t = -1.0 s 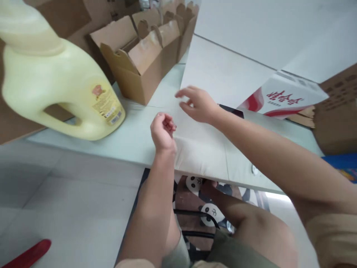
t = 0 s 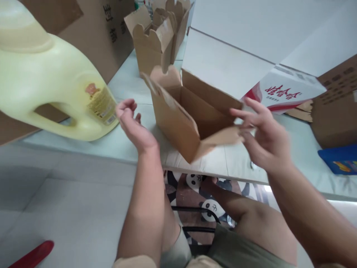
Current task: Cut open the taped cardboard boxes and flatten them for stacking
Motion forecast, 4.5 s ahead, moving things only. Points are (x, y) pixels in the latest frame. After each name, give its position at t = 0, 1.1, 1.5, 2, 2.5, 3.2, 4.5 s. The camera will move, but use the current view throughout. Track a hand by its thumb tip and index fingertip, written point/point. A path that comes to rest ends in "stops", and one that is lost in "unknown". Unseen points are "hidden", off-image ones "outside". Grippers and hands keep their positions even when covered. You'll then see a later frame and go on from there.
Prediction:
small brown taped cardboard box: (190, 115) (205, 153) (203, 150) (206, 148) (205, 147) (209, 146) (192, 119)
left hand: (124, 109)/(131, 104) (232, 124)/(230, 121) (229, 132)/(229, 125) (234, 130)/(229, 122) (229, 134)/(216, 119) (234, 133)/(227, 122) (217, 123)/(220, 127)
right hand: (238, 129)/(236, 132) (281, 170)/(278, 154) (291, 165)/(280, 154) (283, 162)/(273, 157) (284, 161)/(276, 156) (280, 160)/(273, 157) (277, 178)/(270, 148)

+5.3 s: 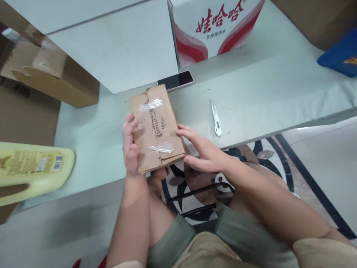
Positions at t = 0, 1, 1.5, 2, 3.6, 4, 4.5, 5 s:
small brown taped cardboard box: (156, 128) (158, 129) (168, 122) (170, 119) stops
white utility knife: (216, 118) (208, 121) (244, 141) (224, 150) (220, 165) (218, 164) (218, 166) (226, 169)
left hand: (130, 144)/(132, 122) (147, 150)/(146, 134) (165, 142)/(163, 129) stops
right hand: (183, 162)/(172, 133) (209, 132)/(205, 127) (242, 152)/(245, 152) (221, 152)/(220, 151) (214, 163)/(216, 175) (213, 164)/(216, 175) (211, 163)/(212, 173) (220, 168)/(218, 176)

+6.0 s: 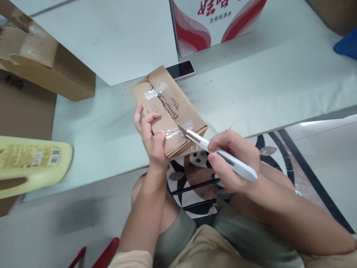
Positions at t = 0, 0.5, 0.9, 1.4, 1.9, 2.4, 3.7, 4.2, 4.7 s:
small brown taped cardboard box: hidden hidden hidden hidden hidden (168, 115) (159, 104) hidden hidden
white utility knife: (229, 157) (231, 155) (232, 153) (228, 152) (246, 140) (215, 136) (213, 116) (208, 123) (208, 123)

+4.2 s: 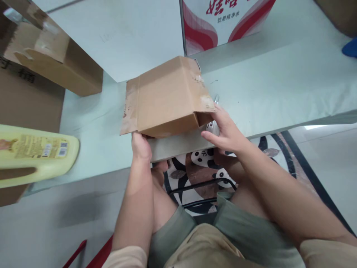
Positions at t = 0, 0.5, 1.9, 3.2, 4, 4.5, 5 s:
small brown taped cardboard box: (166, 98) (181, 97) (174, 132) outside (290, 5) stops
small brown taped cardboard box: (60, 61) (60, 61) (60, 61) (60, 61) (60, 61) (81, 95) (174, 122)
left hand: (132, 120)/(144, 114) (134, 122)/(139, 125) (114, 119)/(130, 125) (115, 113)/(126, 114) (76, 131)/(81, 134) (59, 150)/(65, 153) (42, 130)/(84, 114)
right hand: (200, 133)/(195, 108) (199, 130)/(203, 117) (226, 103)/(223, 115) (337, 2)/outside (136, 104)/(129, 100) (63, 119)/(47, 125) (184, 146)/(181, 153)

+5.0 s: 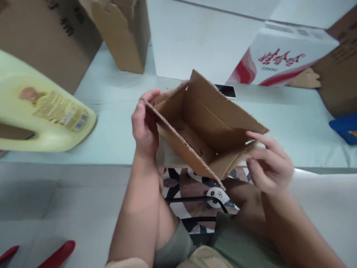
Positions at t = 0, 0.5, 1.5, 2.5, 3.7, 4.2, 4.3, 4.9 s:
small brown taped cardboard box: (201, 130) (202, 135) (200, 132) (204, 135) (184, 108) (220, 110) (219, 114) (193, 132)
left hand: (134, 98)/(160, 96) (210, 117)/(200, 99) (214, 115)/(201, 99) (213, 115)/(207, 109) unknown
right hand: (246, 159)/(243, 164) (278, 156)/(272, 141) (282, 152)/(268, 145) (276, 152)/(265, 147) (239, 161)/(230, 143) (273, 155)/(260, 128) (280, 152)/(262, 130) (261, 162)/(245, 139)

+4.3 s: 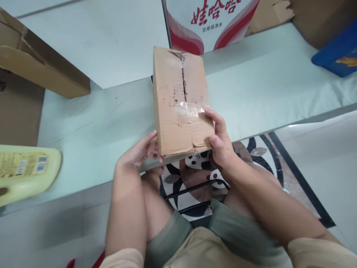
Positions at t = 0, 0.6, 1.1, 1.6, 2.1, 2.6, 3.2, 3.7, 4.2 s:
small brown taped cardboard box: (182, 103) (161, 132) (163, 132) (163, 131) (163, 132) (165, 130) stops
white utility knife: (200, 110) (200, 110) (200, 110) (200, 123) (209, 104) (206, 148) (197, 160) (201, 164) (240, 132)
right hand: (208, 138)/(198, 115) (189, 156)/(176, 135) (200, 137)/(182, 123) (201, 135)/(199, 119) (222, 103)/(214, 105) (204, 143)/(206, 152) (196, 157)/(188, 168) (199, 163)/(193, 172) (242, 134)/(230, 141)

